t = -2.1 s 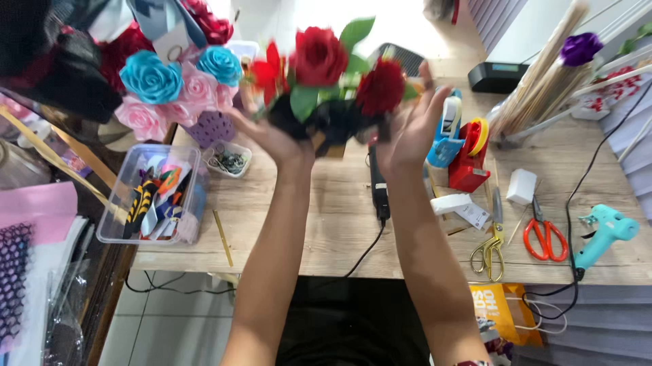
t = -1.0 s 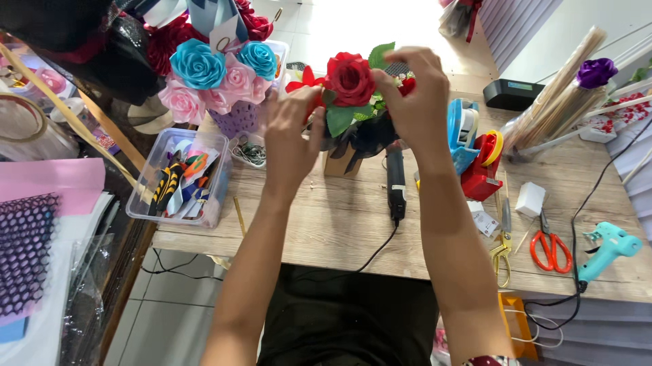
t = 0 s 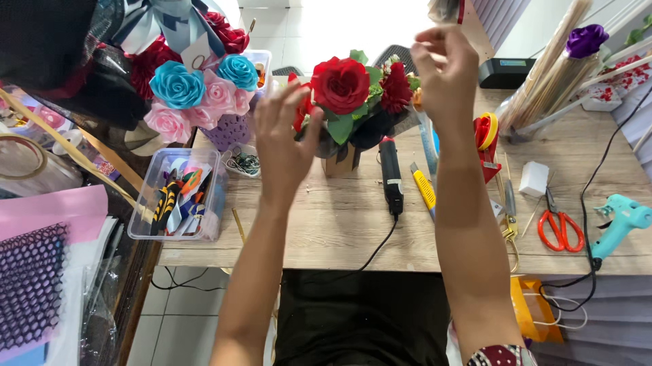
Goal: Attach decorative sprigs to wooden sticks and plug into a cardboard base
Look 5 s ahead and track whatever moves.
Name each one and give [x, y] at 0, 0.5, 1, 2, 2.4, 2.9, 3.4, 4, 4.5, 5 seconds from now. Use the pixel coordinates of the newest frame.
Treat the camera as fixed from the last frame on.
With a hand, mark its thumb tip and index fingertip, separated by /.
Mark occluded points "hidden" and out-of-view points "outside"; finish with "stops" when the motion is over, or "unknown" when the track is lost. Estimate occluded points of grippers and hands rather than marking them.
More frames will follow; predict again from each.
red flower bouquet in cardboard base: [346, 110] [351, 112] [344, 113] [341, 113] [340, 115] [342, 116] [342, 116] [344, 115] [337, 124] [339, 143]
left hand: [319, 109]/[308, 89] [347, 87]/[332, 75] [288, 104]/[293, 85] [308, 116]/[308, 115] [282, 113]/[274, 102] [362, 147]/[350, 114] [326, 150]/[318, 115] [280, 148]/[270, 129] [274, 145]/[264, 120] [287, 125]/[281, 125]
right hand: [412, 47]/[414, 43] [383, 102]/[391, 93] [410, 93]/[409, 85] [384, 112]/[391, 96] [417, 103]/[424, 93] [392, 111]/[392, 101] [418, 112]/[417, 101] [427, 143]/[440, 105] [438, 128]/[441, 94] [386, 116]/[374, 120]

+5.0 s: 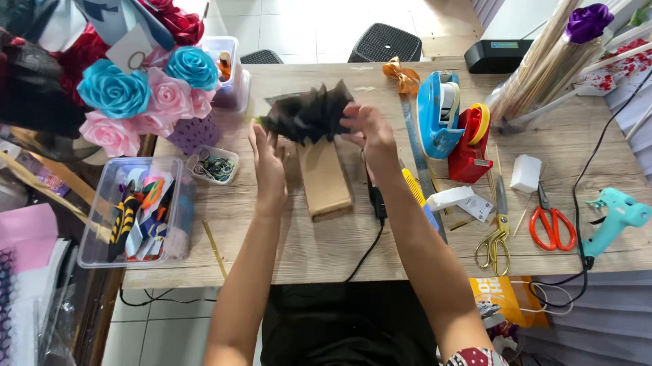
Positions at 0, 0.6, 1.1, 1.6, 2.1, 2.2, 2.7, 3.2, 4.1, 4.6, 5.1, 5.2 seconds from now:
red dried flower sprigs: [621, 69] [621, 69] [621, 69] [621, 69] [621, 69] [621, 69] [621, 69] [621, 69] [632, 61] [624, 86] [651, 150] [631, 161]
left hand: [254, 123]/[251, 120] [290, 152]/[267, 138] [294, 150]/[283, 150] [302, 151]/[294, 145] [306, 152]/[297, 147] [306, 150]/[298, 146] [378, 194]/[380, 184] [357, 179]/[355, 173] [356, 194]/[356, 183] stops
right hand: [366, 108]/[354, 112] [314, 167]/[313, 162] [311, 170]/[313, 166] [312, 171]/[312, 160] [314, 161]/[315, 157] [315, 167]/[317, 161] [481, 167]/[471, 164] [592, 103]/[595, 95] [579, 94]/[582, 86] [569, 108]/[571, 101] [593, 143]/[597, 137] [571, 158]/[574, 151]

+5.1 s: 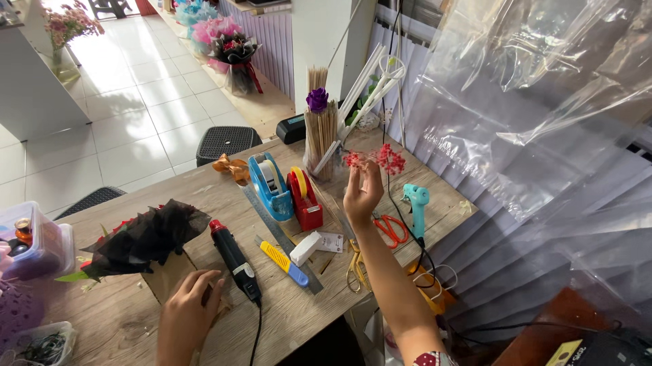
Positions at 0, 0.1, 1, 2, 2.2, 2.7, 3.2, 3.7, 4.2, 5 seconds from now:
red flower bouquet in cardboard base: [158, 252] [157, 255] [144, 257] stops
red dried flower sprigs: [377, 161] [365, 173] [207, 229] [202, 227] [198, 228] [174, 238] [166, 241] [205, 208] [238, 209] [240, 231]
beige dried flower sprig: hidden hidden hidden [391, 134] [363, 153] [200, 220] [164, 235] [164, 226] [154, 235] [167, 241]
left hand: [222, 284]/[218, 274] [221, 283]/[217, 274] [221, 281]/[218, 274] [215, 281]/[214, 273] [215, 279]/[214, 275] [206, 283]/[208, 289] [209, 280]/[201, 279] [197, 277]/[193, 274] [192, 275]/[188, 268] [204, 281]/[207, 271]
right hand: [356, 167]/[355, 163] [345, 183]/[344, 178] [310, 187]/[308, 185] [380, 149]/[381, 143] [349, 171]/[345, 172] [201, 267]/[202, 261] [194, 282]/[202, 266] [233, 243]/[231, 241] [275, 221]/[273, 218] [210, 291]/[206, 292]

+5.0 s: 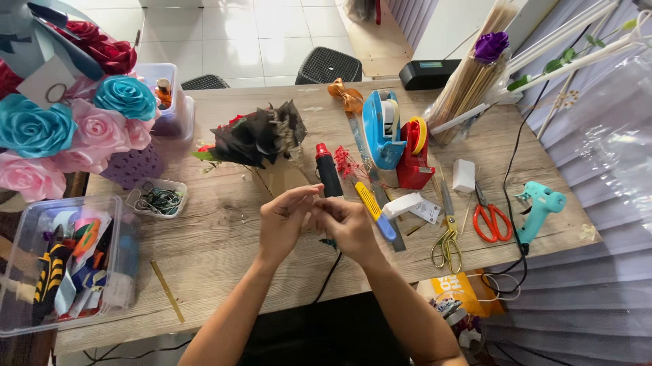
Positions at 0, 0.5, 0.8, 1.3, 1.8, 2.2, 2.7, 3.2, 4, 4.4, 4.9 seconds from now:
beige dried flower sprig: [288, 147] [282, 138] [265, 146] [288, 155] [286, 155] [268, 152] [250, 149] [292, 159] [309, 172] stops
left hand: [308, 198]/[315, 190] [294, 185]/[293, 173] [278, 181]/[276, 172] [300, 191]/[297, 184] [298, 190]/[297, 185] [283, 185]/[281, 182] [270, 181]/[268, 177] [301, 199]/[297, 188] [303, 194]/[303, 189] stops
right hand: [311, 210]/[308, 209] [302, 192]/[299, 192] [290, 213]/[288, 219] [299, 194]/[300, 187] [301, 195]/[304, 193] [300, 200]/[302, 202] [303, 201]/[309, 202] [308, 187]/[310, 183] [309, 193]/[310, 190] [312, 192]/[313, 191] [313, 190]/[313, 190]

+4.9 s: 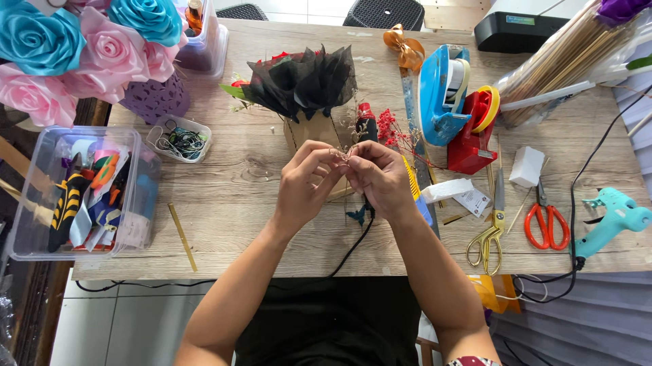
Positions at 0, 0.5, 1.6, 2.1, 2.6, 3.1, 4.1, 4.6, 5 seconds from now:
beige dried flower sprig: [348, 140] [344, 151] [336, 131] [341, 146] [349, 151] [362, 149] [353, 181] [339, 199] [390, 171]
left hand: [345, 165]/[342, 156] [340, 165]/[343, 161] [341, 162]/[336, 148] [350, 175]/[346, 168] [348, 179]/[344, 172] [344, 173]/[344, 167] [337, 167]/[339, 167] [338, 167]/[340, 170] [295, 138]/[300, 139]
right hand: [353, 158]/[352, 157] [351, 160]/[351, 161] [343, 162]/[344, 159] [349, 161]/[349, 156] [347, 166]/[350, 165] [352, 161]/[351, 162] [337, 169]/[341, 168] [349, 176]/[336, 183] [369, 153]/[378, 157]

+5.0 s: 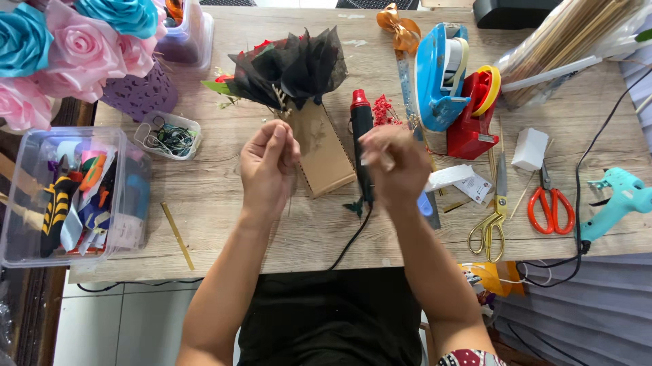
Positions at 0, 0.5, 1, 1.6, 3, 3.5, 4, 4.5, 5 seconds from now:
beige dried flower sprig: [381, 158] [356, 123] [325, 128] [309, 130] [336, 163] [344, 167] [346, 159] [372, 160] [429, 144]
thin bare sprig stem: [285, 153] [283, 141] [247, 189] stops
left hand: [282, 128]/[287, 129] [289, 128]/[284, 127] [333, 149]/[329, 143] [325, 146]/[321, 147] [341, 170]/[337, 165] [342, 173]/[337, 168] [342, 173]/[338, 169] [367, 173]/[362, 172] [423, 168]/[420, 162]
right hand: [359, 139]/[369, 144] [349, 134]/[350, 133] [330, 154]/[332, 147] [329, 156]/[331, 154] [482, 83]/[478, 83] [593, 21]/outside [608, 18]/[586, 35] [584, 28]/[581, 32] [585, 30]/[581, 46]

